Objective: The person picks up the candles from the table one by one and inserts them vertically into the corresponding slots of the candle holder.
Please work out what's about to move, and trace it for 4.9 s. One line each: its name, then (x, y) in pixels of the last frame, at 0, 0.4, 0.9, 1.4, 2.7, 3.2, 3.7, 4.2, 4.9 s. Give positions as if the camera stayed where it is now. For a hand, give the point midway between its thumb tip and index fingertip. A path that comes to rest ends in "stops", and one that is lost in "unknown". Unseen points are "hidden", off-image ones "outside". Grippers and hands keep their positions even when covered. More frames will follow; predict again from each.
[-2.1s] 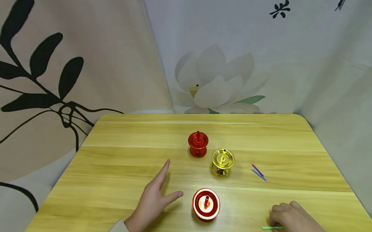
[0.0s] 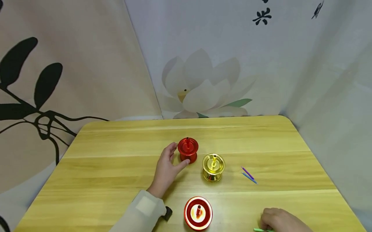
green candle: (263, 230) (259, 229) (255, 222) (251, 210) (242, 193) (237, 184) (229, 173) (225, 164) (222, 157)
left hand: (178, 151) (182, 148) stops
right hand: outside (257, 231) (252, 226) (248, 213) (234, 194) (230, 186) (223, 175) (219, 166) (215, 160)

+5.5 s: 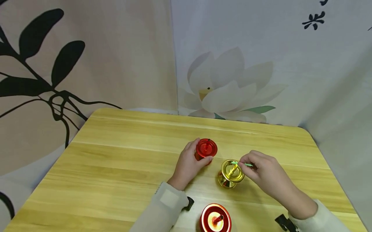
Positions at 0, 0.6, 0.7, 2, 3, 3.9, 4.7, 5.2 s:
green candle: (243, 164) (238, 161) (237, 160) (224, 138) hidden (209, 138) stops
left hand: (202, 147) (202, 147) (202, 147) (202, 147) (202, 147) (199, 145) (224, 163) (229, 172)
right hand: (236, 166) (231, 163) (231, 161) (216, 142) (207, 136) (238, 151) (257, 174) (261, 184)

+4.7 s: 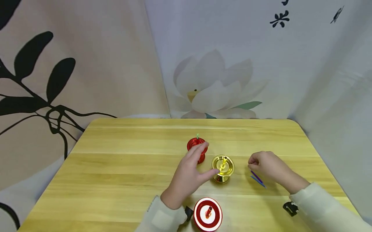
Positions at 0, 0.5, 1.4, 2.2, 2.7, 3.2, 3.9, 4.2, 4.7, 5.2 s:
purple candle: (257, 177) (255, 172) (253, 163) (247, 159) (242, 158) (233, 154) (228, 154) stops
left hand: (210, 157) (218, 166) (218, 165) (219, 164) (218, 164) (218, 164) (218, 164) (218, 164) (212, 166) (200, 175)
right hand: (245, 166) (250, 175) (251, 164) (244, 160) (239, 159) (232, 156) (225, 156) (226, 158) (237, 162) (244, 171)

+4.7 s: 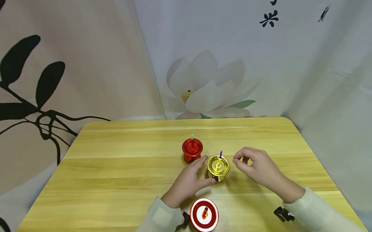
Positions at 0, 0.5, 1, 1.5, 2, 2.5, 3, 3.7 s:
blue candle: hidden hidden hidden (252, 177) (249, 172) (241, 180) (225, 193) (211, 200)
left hand: (208, 167) (195, 176) (195, 196) (206, 209) stops
right hand: (231, 161) (239, 171) (246, 176) (251, 180) (246, 176) (238, 185) (221, 197) (207, 203)

